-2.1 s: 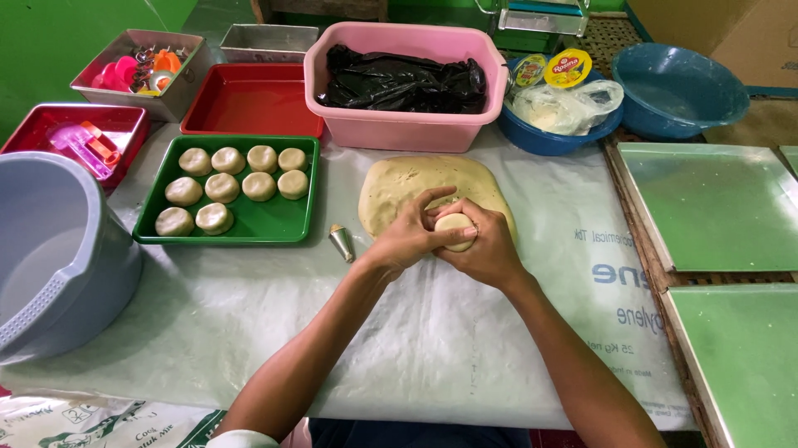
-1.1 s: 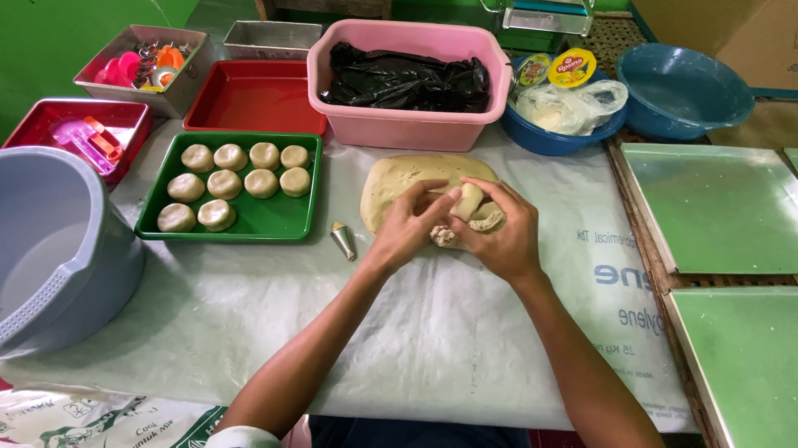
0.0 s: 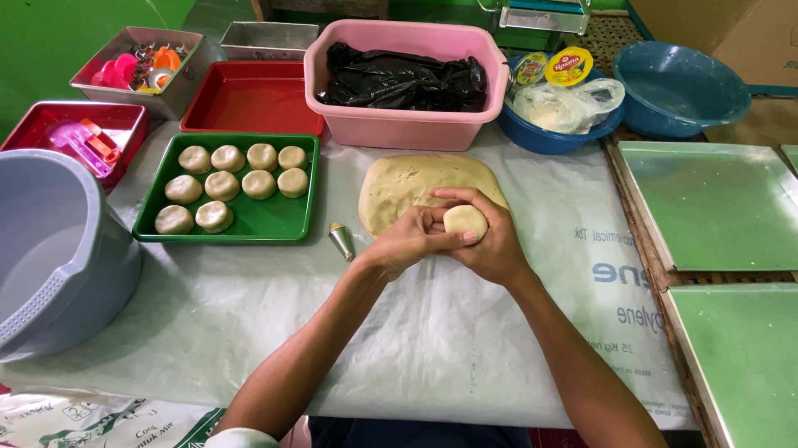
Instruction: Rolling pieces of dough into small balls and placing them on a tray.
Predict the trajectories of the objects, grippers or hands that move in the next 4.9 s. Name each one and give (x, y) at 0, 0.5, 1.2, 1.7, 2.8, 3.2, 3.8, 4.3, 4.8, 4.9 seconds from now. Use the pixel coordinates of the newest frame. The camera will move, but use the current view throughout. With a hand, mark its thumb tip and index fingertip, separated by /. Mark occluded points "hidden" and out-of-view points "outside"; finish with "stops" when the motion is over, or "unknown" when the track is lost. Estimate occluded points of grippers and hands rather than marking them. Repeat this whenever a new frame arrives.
round dough patty: (465, 224) (445, 194) (449, 205) (456, 226) (451, 229) (454, 233) (457, 227) stops
left hand: (470, 238)/(471, 231) (442, 189)/(445, 192) (450, 199)/(447, 196) (465, 220)/(444, 195) (463, 218)/(440, 186) (464, 222)/(443, 191) (471, 244)/(448, 183) (469, 241)/(448, 184) (464, 221)/(439, 185) (463, 219)/(438, 181)
right hand: (429, 237)/(431, 193) (435, 218)/(461, 173) (430, 231)/(448, 167) (436, 235)/(442, 171) (430, 243)/(426, 209) (428, 246)/(423, 216) (442, 250)/(434, 203) (438, 244)/(425, 206) (436, 236)/(438, 222) (431, 242)/(435, 218)

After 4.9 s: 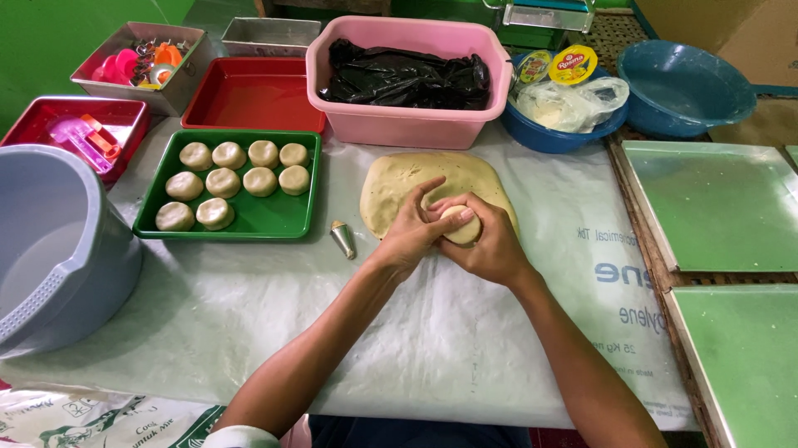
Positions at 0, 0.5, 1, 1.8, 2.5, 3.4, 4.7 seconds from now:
round dough patty: (460, 224) (469, 223) (463, 228) (463, 234) (462, 222) (458, 225) (388, 157)
left hand: (465, 217)/(439, 179) (473, 239)/(450, 183) (472, 239)/(448, 183) (472, 221)/(454, 183) (473, 231)/(446, 179) (464, 214)/(428, 177) unknown
right hand: (433, 240)/(437, 216) (439, 233)/(444, 214) (437, 242)/(439, 224) (434, 247)/(437, 226) (441, 243)/(436, 198) (444, 238)/(439, 206) (396, 177)/(384, 145)

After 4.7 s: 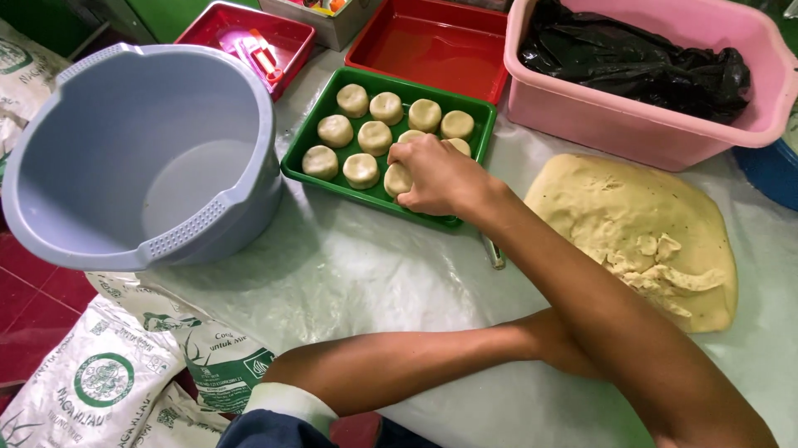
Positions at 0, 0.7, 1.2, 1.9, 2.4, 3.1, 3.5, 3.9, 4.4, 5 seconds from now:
round dough patty: (400, 180) (297, 237) stops
rough lump of dough: hidden hidden hidden hidden hidden (506, 241) (523, 231) (524, 233) (524, 253) (525, 252)
right hand: (407, 198)/(396, 167) (488, 191)/(481, 165) (477, 280)/(482, 225) (474, 255)/(477, 246) (477, 272)/(481, 235) (499, 250)/(501, 233) (512, 239)/(518, 220) (514, 241)/(518, 213) (508, 263)/(527, 242) (521, 264)/(519, 251)

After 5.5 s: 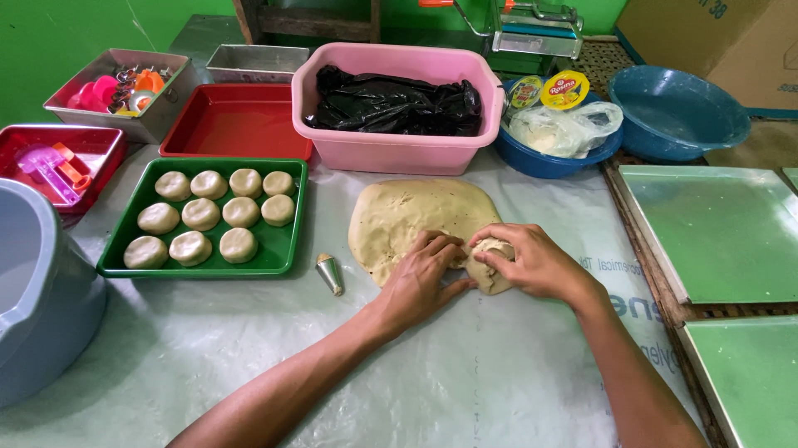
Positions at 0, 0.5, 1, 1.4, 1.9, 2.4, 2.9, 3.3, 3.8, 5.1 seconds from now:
rough lump of dough: (494, 250) (507, 238) (493, 244) (494, 241) (483, 229) (423, 259) (424, 264) (416, 262) (390, 257) (405, 263)
left hand: (472, 287)/(463, 261) (469, 284)/(465, 256) (482, 274)/(459, 262) (476, 271)/(461, 263) (454, 260)/(455, 231) (419, 216)/(441, 234) (426, 228)/(448, 239) (417, 222)/(432, 246) (387, 202)/(391, 262) (432, 243)/(422, 284)
right hand: (484, 258)/(472, 247) (484, 243)/(482, 229) (470, 252)/(465, 236) (470, 246)/(470, 233) (490, 231)/(473, 206) (430, 281)/(419, 240) (425, 273)/(422, 241) (422, 281)/(417, 258) (470, 243)/(464, 236) (471, 252)/(469, 243)

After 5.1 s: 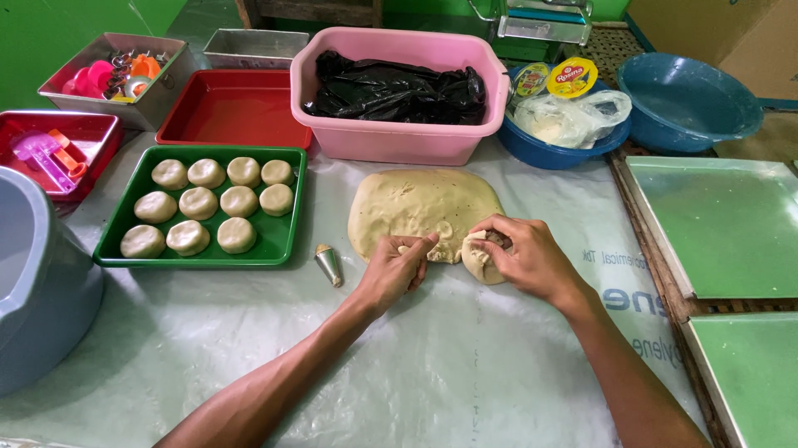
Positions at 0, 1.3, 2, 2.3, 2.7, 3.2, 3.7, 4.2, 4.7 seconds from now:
rough lump of dough: (407, 255) (417, 265) (407, 249) (390, 249) (394, 251) (413, 257) (432, 264) (451, 282) (503, 255)
small scrap of dough: (476, 240) (500, 220) hidden hidden hidden hidden hidden hidden hidden
left hand: (434, 235)/(423, 276) (434, 231)/(434, 260) (440, 240)/(443, 224) (422, 220)/(417, 256) (421, 214)/(416, 272) (428, 229)/(427, 276) (431, 236)/(456, 248) (389, 226)/(466, 242) (377, 212)/(442, 217)
right hand: (474, 245)/(472, 235) (492, 218)/(492, 212) (442, 261)/(442, 218) (449, 250)/(444, 223) (452, 247)/(444, 231) (453, 243)/(449, 224) (453, 264)/(455, 214) (422, 268)/(421, 247) (477, 220)/(476, 265)

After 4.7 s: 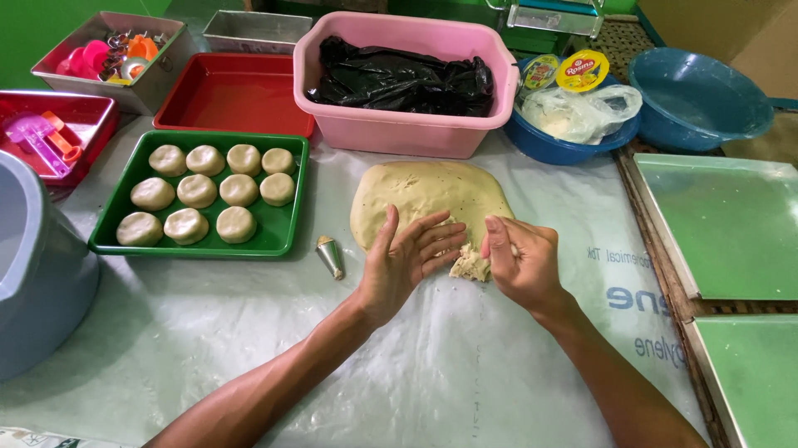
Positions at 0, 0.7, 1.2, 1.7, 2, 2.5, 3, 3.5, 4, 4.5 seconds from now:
rough lump of dough: (512, 251) (429, 265) (407, 248) (393, 253) (390, 252) (396, 254) (403, 257) (434, 271) (438, 274) (429, 261)
left hand: (384, 204)/(449, 211) (429, 228)/(442, 217) (440, 231)/(445, 233) (418, 214)/(412, 276) (417, 218)/(409, 276) (425, 230)/(416, 277) (430, 236)/(422, 276) (452, 246)/(457, 262) (453, 239)/(462, 272) (427, 240)/(451, 247)
right hand: (487, 215)/(484, 261) (425, 283)/(425, 222) (431, 273)/(445, 201) (437, 271)/(434, 258) (450, 282)/(454, 271) (451, 266)/(449, 265) (457, 249)/(452, 247) (436, 265)/(439, 263) (473, 256)/(458, 257) (482, 232)/(472, 228)

